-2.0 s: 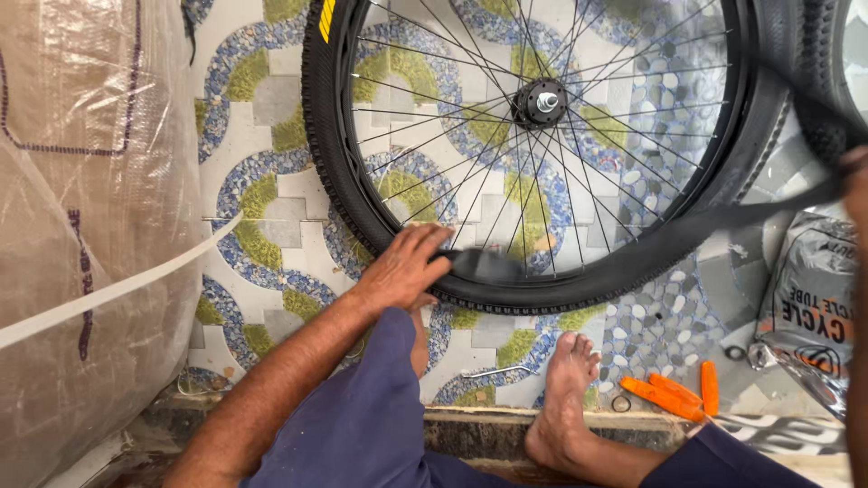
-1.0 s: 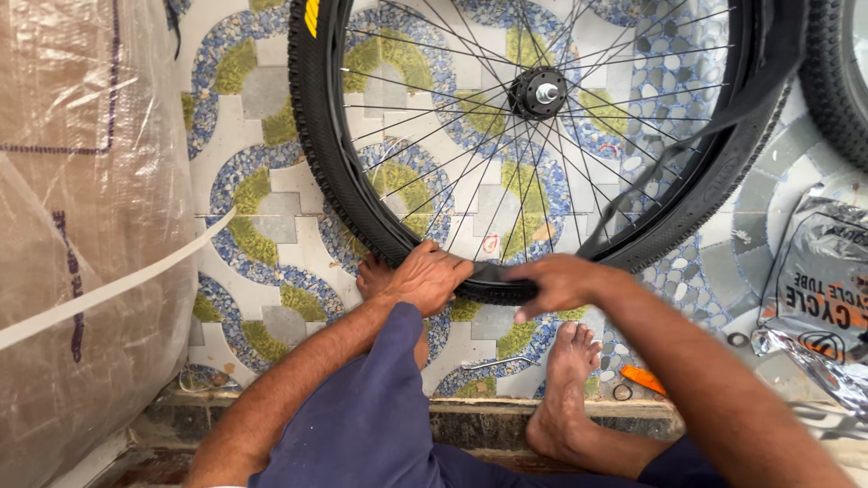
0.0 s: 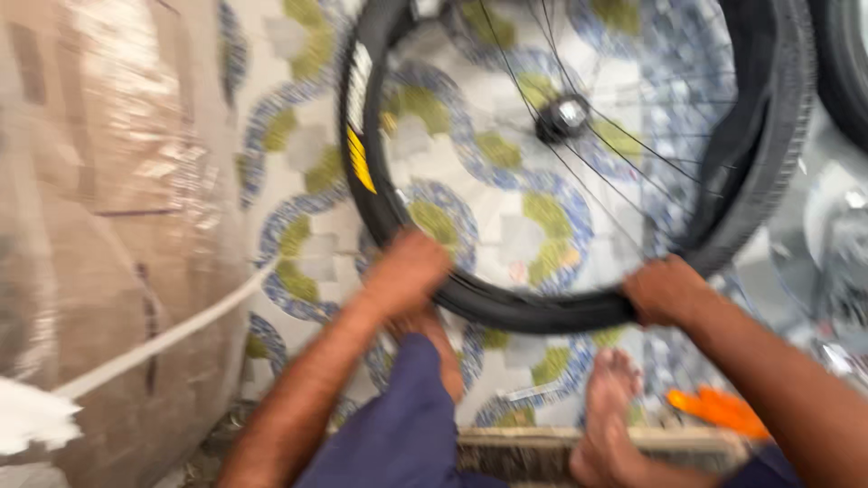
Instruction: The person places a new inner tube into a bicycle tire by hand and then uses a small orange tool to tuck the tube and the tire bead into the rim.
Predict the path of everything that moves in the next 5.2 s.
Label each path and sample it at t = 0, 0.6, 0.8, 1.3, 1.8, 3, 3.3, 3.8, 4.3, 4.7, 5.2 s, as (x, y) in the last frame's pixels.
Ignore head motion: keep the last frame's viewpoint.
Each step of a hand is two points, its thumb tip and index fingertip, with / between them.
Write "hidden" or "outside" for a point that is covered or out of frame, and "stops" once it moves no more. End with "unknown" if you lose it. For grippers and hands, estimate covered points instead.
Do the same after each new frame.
bicycle wheel with black tire: (563, 117) (557, 109) (572, 101) (568, 112) (568, 119) (560, 115) (555, 107) (557, 119) (563, 116) (561, 115) (568, 119)
black inner tube: (726, 169) (430, 109) (451, 131) (432, 126) (420, 111) (457, 130) (438, 107) (363, 32) stops
left hand: (435, 276)/(439, 268) (415, 221)/(401, 193) (470, 302)/(480, 251) (478, 300)/(496, 280) (479, 293)/(482, 249) (467, 284)/(472, 280) (455, 272)/(465, 264) (427, 230)/(390, 217) (405, 222)/(405, 213) (399, 213)/(402, 208) (390, 185)/(395, 187)
right hand: (628, 324)/(626, 303) (680, 245)/(672, 229) (557, 274)/(561, 239) (543, 328)/(543, 281) (626, 307)/(603, 287) (526, 328)/(528, 294) (552, 318)/(552, 287) (471, 290)/(467, 276) (458, 277)/(457, 259) (448, 287)/(451, 260) (451, 281)/(460, 249)

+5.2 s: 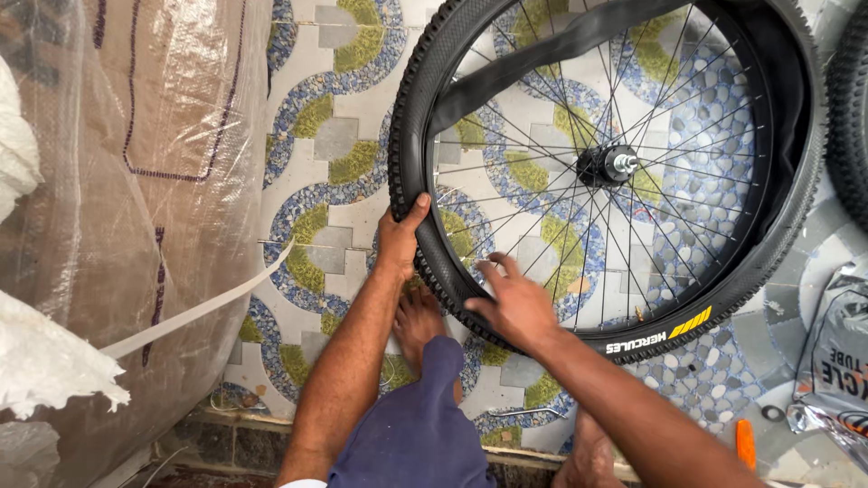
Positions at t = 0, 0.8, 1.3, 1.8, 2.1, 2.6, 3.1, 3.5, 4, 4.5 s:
left hand: (424, 199)/(424, 201) (417, 202)/(398, 198) (413, 226)/(423, 232) (456, 258)/(444, 248) (453, 262)/(441, 242) (438, 231)/(431, 218) (447, 260)/(447, 257) (441, 228)/(428, 220) (453, 264)/(451, 254) (450, 260)/(448, 254)
right hand: (472, 301)/(484, 271) (502, 306)/(513, 290) (473, 317)/(484, 301) (459, 323)/(474, 284) (480, 302)/(493, 285) (465, 291)/(480, 270) (477, 300)/(485, 291) (478, 278)/(493, 256) (468, 299)/(481, 287) (484, 299)/(484, 285)

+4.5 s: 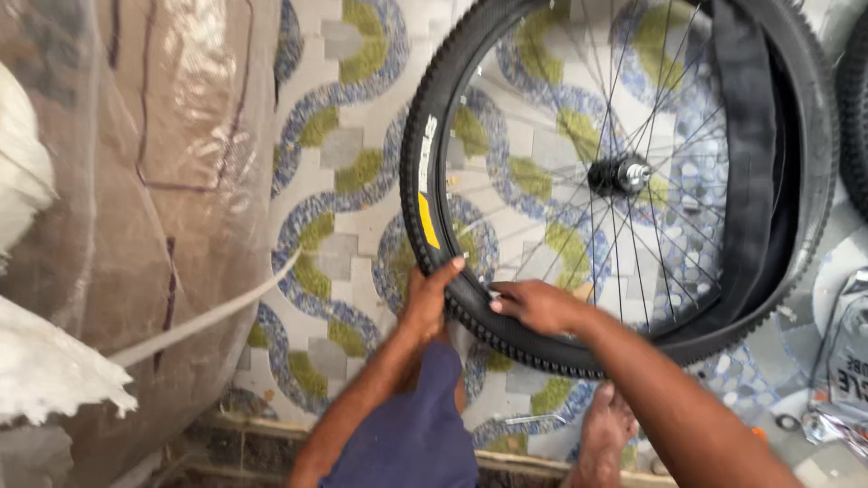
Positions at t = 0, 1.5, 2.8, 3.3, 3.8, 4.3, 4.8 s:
bicycle wheel with black tire: (618, 175) (617, 187) (640, 193) (629, 183) (641, 189) stops
left hand: (459, 266)/(457, 260) (462, 277)/(454, 275) (472, 259)/(467, 246) (462, 266)/(454, 252) (462, 308)/(432, 291) (459, 280)/(438, 238) (481, 314)/(446, 273)
right hand: (493, 304)/(492, 290) (535, 355)/(529, 332) (611, 335)/(619, 327) (689, 380)/(698, 380) (777, 274)/(789, 271) (501, 236)/(500, 229) (496, 251)/(496, 251)

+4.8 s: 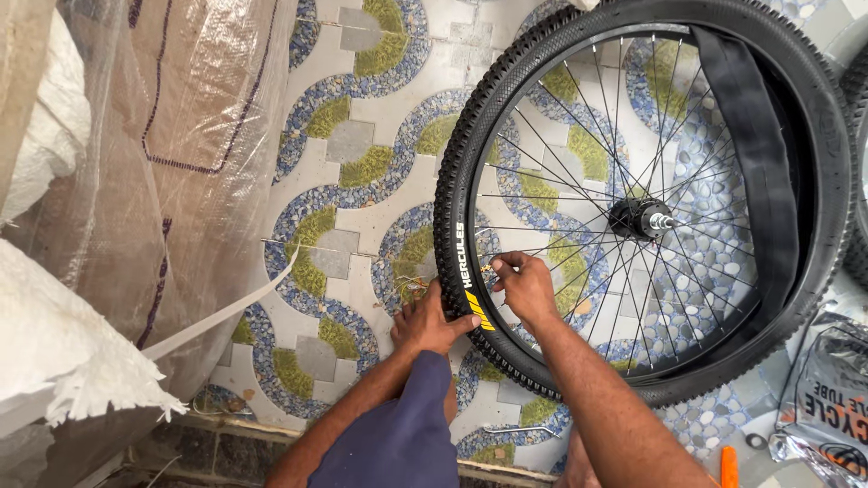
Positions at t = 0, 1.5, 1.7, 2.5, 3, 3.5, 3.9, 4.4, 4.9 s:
bicycle wheel with black tire: (640, 218) (629, 214) (627, 211) (626, 220) (620, 223) (623, 233) (621, 224) (624, 232) (630, 227)
black inner tube: (762, 163) (762, 163) (762, 163) (760, 255) (720, 329) (709, 336) stops
left hand: (478, 327)/(442, 283) (469, 303)/(439, 259) (470, 299)/(440, 260) (465, 271)/(429, 236) (485, 352)/(498, 342) (448, 279)/(458, 274) (445, 256)/(448, 254) (443, 274)/(446, 240) (461, 269)/(446, 256)
right hand: (495, 264)/(495, 264) (489, 262)/(488, 259) (485, 263)/(483, 261) (695, 392)/(661, 347) (556, 404)/(547, 367) (498, 383)/(504, 354) (455, 328)/(458, 286) (469, 328)/(471, 302) (459, 302)/(464, 293)

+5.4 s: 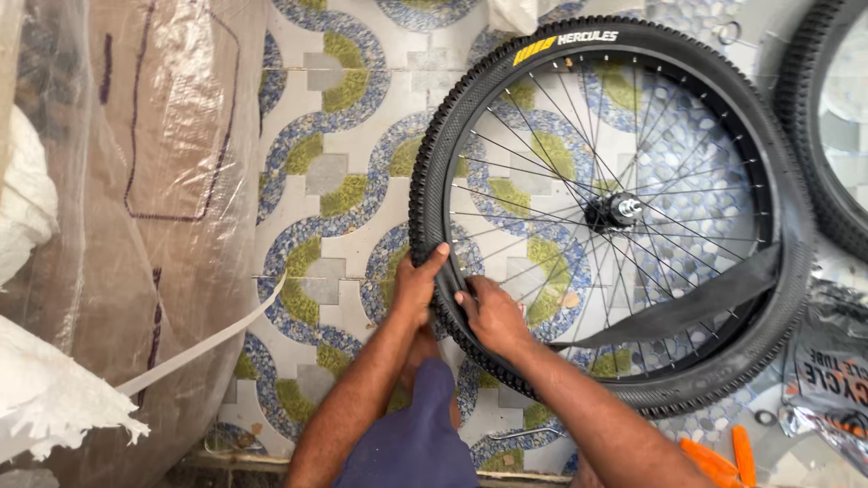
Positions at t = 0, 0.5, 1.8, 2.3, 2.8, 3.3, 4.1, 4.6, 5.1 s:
bicycle wheel with black tire: (613, 211) (624, 222) (644, 240) (595, 225) (584, 226) (576, 236) (570, 250) (569, 245) (565, 237)
black inner tube: (685, 309) (697, 329) (580, 341) (539, 340) (515, 363) (463, 338) hidden hidden hidden
left hand: (439, 247)/(439, 245) (405, 282)/(411, 279) (495, 395)/(528, 339) (457, 365)/(479, 314) (460, 352)/(477, 327) (420, 285)/(436, 281) (398, 250)/(402, 246) (396, 259)/(375, 215) (404, 255)/(396, 240)
right hand: (460, 299)/(470, 286) (582, 431)/(572, 362) (580, 403)/(594, 379) (577, 373)/(579, 361) (542, 407)/(546, 382) (501, 411)/(483, 359) (435, 354)/(417, 309) (409, 330)/(412, 297) (421, 294)/(428, 278)

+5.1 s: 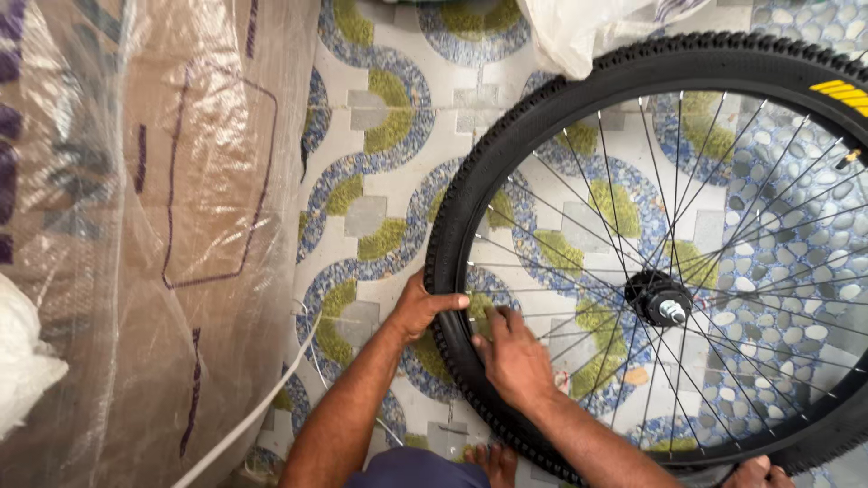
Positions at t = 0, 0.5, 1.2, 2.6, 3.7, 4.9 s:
bicycle wheel with black tire: (658, 297) (659, 297) (663, 299) (702, 290) (676, 307) (669, 295)
metal tire lever: hidden hidden hidden outside (495, 387) (477, 382)
left hand: (465, 300)/(457, 279) (446, 275)/(459, 271) (482, 331)/(457, 309) (513, 292)/(497, 264) (488, 350)/(478, 332) (483, 335)/(476, 328)
right hand: (481, 343)/(489, 322) (455, 326)/(474, 317) (519, 450)/(545, 404) outside (491, 399)/(489, 403) (467, 396)/(457, 410)

